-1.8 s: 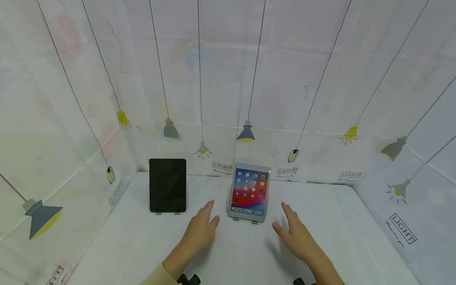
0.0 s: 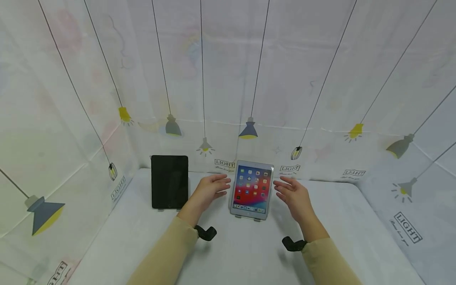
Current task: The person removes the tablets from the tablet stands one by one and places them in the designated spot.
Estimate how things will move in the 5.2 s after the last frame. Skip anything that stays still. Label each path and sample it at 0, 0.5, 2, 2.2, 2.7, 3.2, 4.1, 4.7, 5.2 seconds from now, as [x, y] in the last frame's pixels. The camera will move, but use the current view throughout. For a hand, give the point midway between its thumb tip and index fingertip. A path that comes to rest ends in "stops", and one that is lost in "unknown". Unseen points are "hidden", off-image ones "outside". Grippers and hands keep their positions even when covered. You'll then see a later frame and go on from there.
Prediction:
white tablet with lit screen: [252, 190] [252, 190] [252, 190] [253, 189] [253, 189] [252, 191] [253, 209] [252, 222] [251, 232]
left hand: [233, 178] [237, 171] [243, 168] [243, 168] [243, 167] [242, 168] [242, 182] [241, 193] [240, 202]
right hand: [283, 179] [282, 175] [278, 173] [278, 174] [278, 174] [278, 174] [279, 187] [277, 198] [277, 207]

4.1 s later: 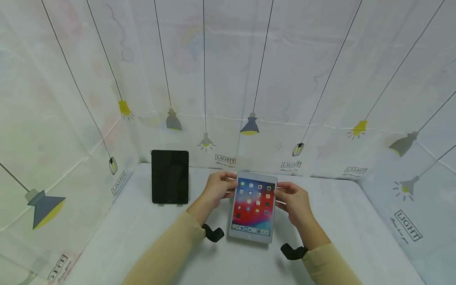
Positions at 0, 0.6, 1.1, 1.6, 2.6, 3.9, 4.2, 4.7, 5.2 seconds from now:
white tablet with lit screen: [254, 206] [252, 218] [252, 228] [253, 237] [253, 248] [252, 254] stops
left hand: [243, 179] [242, 189] [240, 198] [242, 208] [242, 219] [239, 222] [237, 221] stops
right hand: [280, 184] [278, 195] [277, 204] [278, 212] [277, 223] [278, 228] [279, 229] [281, 228] [281, 225]

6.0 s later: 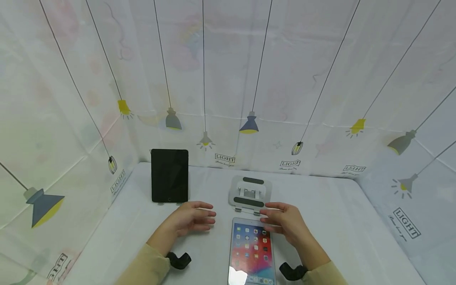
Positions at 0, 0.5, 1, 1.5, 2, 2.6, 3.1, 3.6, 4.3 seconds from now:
left hand: [217, 209] [205, 202] [191, 196] [175, 191] [162, 188] [151, 183] [151, 175] [153, 167] [157, 161]
right hand: [269, 205] [258, 196] [250, 187] [241, 183] [233, 182] [219, 177] [210, 171] [203, 166] [197, 162]

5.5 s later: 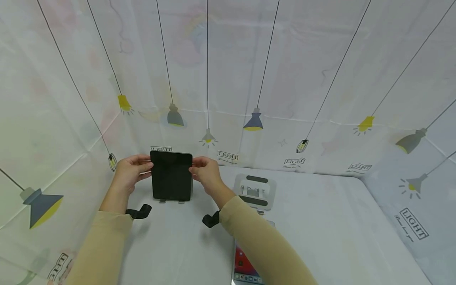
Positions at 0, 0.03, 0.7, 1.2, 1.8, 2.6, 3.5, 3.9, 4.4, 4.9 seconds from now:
black tablet: [172, 177] [172, 177] [173, 179] [174, 184] [177, 193] [182, 205] [185, 220] [188, 225] [189, 231] [190, 235]
left hand: [161, 161] [161, 160] [162, 161] [165, 165] [169, 172] [175, 183] [179, 197] [181, 202] [182, 207] [183, 211]
right hand: [195, 165] [195, 165] [197, 164] [200, 168] [203, 175] [208, 186] [212, 199] [214, 203] [215, 209] [217, 212]

